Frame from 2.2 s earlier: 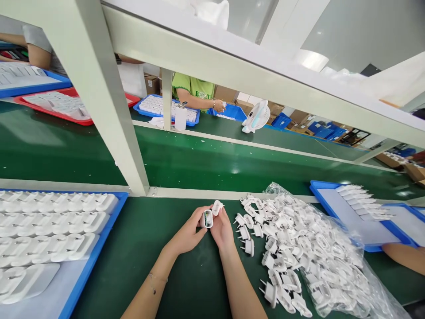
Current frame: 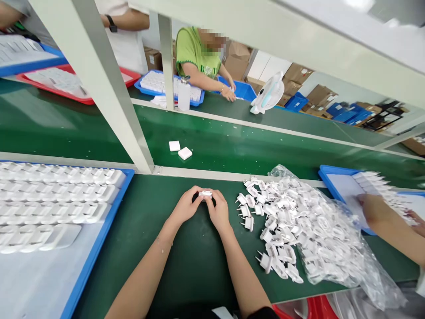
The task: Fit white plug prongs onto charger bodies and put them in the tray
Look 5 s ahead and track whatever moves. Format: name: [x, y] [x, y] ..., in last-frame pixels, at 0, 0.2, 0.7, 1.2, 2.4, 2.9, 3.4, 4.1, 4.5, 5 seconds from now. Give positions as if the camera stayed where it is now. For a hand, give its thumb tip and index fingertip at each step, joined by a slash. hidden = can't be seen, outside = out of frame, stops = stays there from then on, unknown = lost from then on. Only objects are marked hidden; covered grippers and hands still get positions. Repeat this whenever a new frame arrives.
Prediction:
white charger body: [205, 197] [205, 204] [80, 256] hidden hidden hidden hidden hidden hidden hidden
white plug prong cap: [206, 192] [207, 194] [60, 257] hidden hidden hidden hidden hidden hidden hidden
white charger body: [185, 153] [185, 153] [185, 153] [185, 153] [204, 192] [189, 245] [170, 279] [181, 281] [178, 281] [181, 276]
white charger body: [175, 146] [175, 146] [175, 146] [175, 146] [207, 186] [199, 220] stops
white plug prong cap: hidden hidden hidden hidden hidden [245, 194] [239, 237] [190, 264] stops
left hand: [204, 195]/[207, 194] [202, 197]/[203, 198] [88, 261]/[74, 255] unknown
right hand: [208, 198]/[205, 192] [208, 203]/[207, 194] [199, 230]/[193, 225] [192, 238]/[192, 248] [236, 202]/[231, 205] [244, 200]/[243, 191] [239, 239]/[238, 239] [195, 267]/[186, 260] [194, 267]/[184, 262] [194, 265]/[188, 259]

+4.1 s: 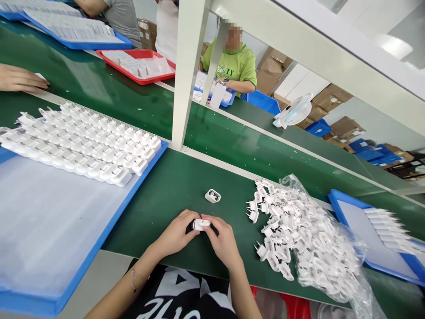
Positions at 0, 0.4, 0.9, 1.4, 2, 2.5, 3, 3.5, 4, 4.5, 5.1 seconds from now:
white charger body: [199, 226] [199, 225] [200, 223] [146, 211] [125, 199] hidden hidden hidden hidden hidden hidden
white charger body: [212, 196] [212, 196] [212, 196] [212, 196] [214, 196] [205, 215] [207, 216] [207, 216] [205, 218] [206, 218] [205, 223]
white plug prong cap: [203, 222] [202, 222] [201, 221] [138, 209] [119, 190] hidden hidden hidden hidden hidden hidden
white plug prong cap: hidden hidden hidden hidden hidden hidden [261, 222] [254, 223] [209, 215] stops
left hand: [199, 229]/[203, 223] [199, 229]/[203, 223] [196, 227]/[200, 223] [148, 216]/[144, 206] [138, 197]/[129, 187] [204, 221]/[210, 204] [204, 221]/[210, 205] [203, 221]/[210, 205] [202, 221]/[207, 202] [203, 221]/[208, 211] [205, 221]/[209, 214]
right hand: [206, 226]/[200, 219] [205, 226]/[199, 220] [204, 226]/[200, 220] [215, 228]/[214, 215] [216, 202]/[215, 193] [241, 219]/[241, 208] [264, 227]/[260, 217] [249, 225]/[250, 221] [212, 217]/[207, 215] [209, 218]/[206, 215] [208, 225]/[209, 213]

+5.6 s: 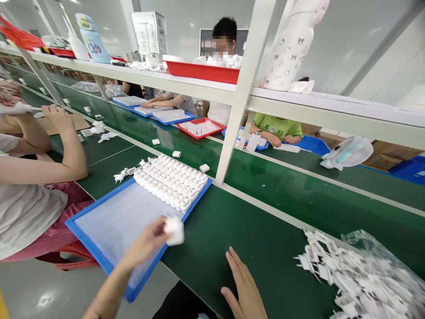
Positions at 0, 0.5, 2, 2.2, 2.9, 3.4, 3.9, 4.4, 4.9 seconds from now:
white charger body: [175, 232] [131, 181] hidden hidden hidden hidden hidden hidden hidden
white plug prong cap: [170, 223] [127, 173] hidden hidden hidden hidden hidden hidden hidden
white charger body: [205, 167] [205, 167] hidden [249, 179] [266, 240] [264, 241] [260, 237] stops
white plug prong cap: hidden hidden [312, 312] [319, 312] [310, 278] [283, 236] [287, 244] [275, 238] [265, 235]
left hand: [175, 228]/[173, 226] [134, 185]/[126, 180] [247, 180]/[245, 172] [255, 186]/[250, 174] [265, 246]/[269, 239] [265, 253]/[266, 232] [262, 242]/[263, 237] [262, 245]/[267, 222] [263, 241]/[267, 230]
right hand: [226, 285]/[226, 255] [223, 278]/[222, 260] [309, 312]/[318, 303] [319, 318]/[317, 308] [314, 280]/[307, 275] [283, 238]/[280, 236] [290, 243]/[286, 243] [278, 241]/[273, 235] [268, 239]/[265, 233]

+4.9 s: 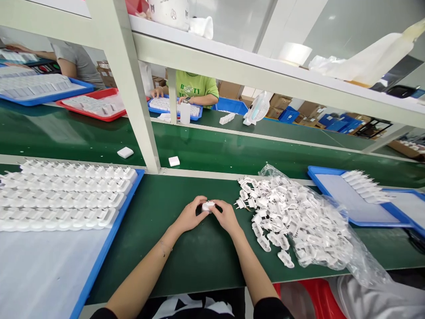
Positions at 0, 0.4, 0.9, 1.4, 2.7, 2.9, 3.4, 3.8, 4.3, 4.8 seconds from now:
white charger body: [207, 208] [209, 208] [211, 220] [219, 233] hidden hidden hidden hidden hidden hidden
white plug prong cap: [209, 205] [210, 200] [208, 209] [215, 219] hidden hidden hidden hidden hidden hidden
white charger body: [126, 152] [126, 152] [126, 152] [126, 152] [126, 152] [181, 155] [195, 172] [193, 214] [199, 210] [197, 208]
white charger body: [174, 161] [174, 161] [174, 161] [174, 161] [215, 164] [207, 181] [205, 232] [206, 236] stops
white plug prong cap: hidden hidden hidden hidden hidden hidden hidden [240, 203] [230, 202] [215, 204]
left hand: [208, 211]/[209, 200] [206, 204]/[205, 205] [209, 223]/[204, 210] [218, 243]/[215, 224] [103, 189]/[97, 179] [180, 166]/[178, 151] [197, 177]/[195, 167] [194, 223]/[193, 206] [200, 217]/[200, 202] [200, 215]/[200, 195]
right hand: [211, 207]/[208, 203] [210, 208]/[208, 199] [216, 223]/[212, 211] [228, 224]/[218, 224] [213, 168]/[216, 162] [211, 185]/[207, 177] [210, 239]/[203, 225] [238, 220]/[237, 203] [232, 200]/[228, 200] [215, 203]/[215, 199]

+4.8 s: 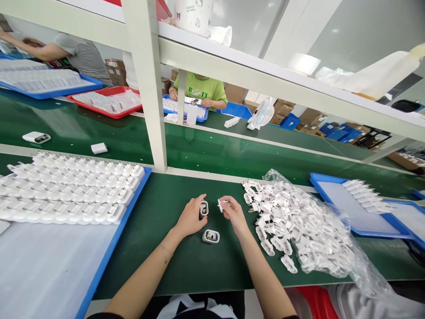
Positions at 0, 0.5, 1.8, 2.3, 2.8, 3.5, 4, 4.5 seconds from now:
white charger body: [204, 208] [202, 208] [115, 221] outside hidden hidden hidden hidden
white plug prong cap: [221, 205] [206, 204] [97, 213] outside hidden hidden hidden hidden
white plug prong cap: hidden hidden hidden hidden [283, 217] [229, 221] [216, 233] [214, 233]
left hand: [205, 215]/[206, 195] [203, 211]/[202, 191] [113, 219]/[112, 209] [6, 238]/outside unknown
right hand: [221, 203]/[222, 200] [209, 204]/[206, 202] [223, 222]/[218, 208] [239, 237]/[231, 231] [280, 217]/[281, 208] [231, 221]/[226, 215] [217, 234]/[212, 227] [214, 236]/[212, 232]

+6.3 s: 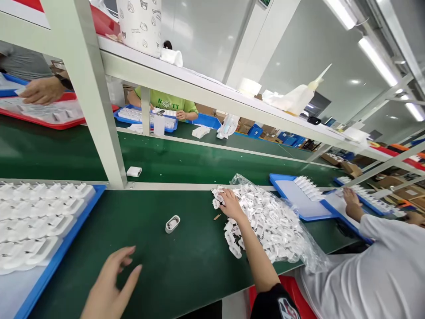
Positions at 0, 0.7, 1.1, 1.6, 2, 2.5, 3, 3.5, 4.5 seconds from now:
white charger body: [173, 224] [175, 221] [177, 228] [180, 229] [179, 228] [182, 225] [185, 228] outside hidden
white plug prong cap: hidden [194, 209] [194, 215] [184, 224] [183, 224] [183, 223] [185, 215] outside hidden
white charger body: [134, 172] [134, 172] [134, 172] [134, 172] [134, 172] [134, 172] [134, 172] [192, 183] [170, 237]
left hand: [137, 261]/[131, 247] [177, 225]/[178, 219] [168, 235]/[179, 212] [180, 234]/[180, 228] [179, 232]/[182, 225] [179, 228]/[181, 226] [182, 232]/[182, 212] outside [114, 285]/[105, 265]
right hand: [221, 205]/[218, 195] [192, 211]/[196, 211] [193, 214]/[195, 213] [184, 226]/[181, 225] [182, 228]/[180, 227] [184, 228]/[180, 224] [198, 213]/[191, 214] [194, 183]/[190, 175] [229, 207]/[226, 199]

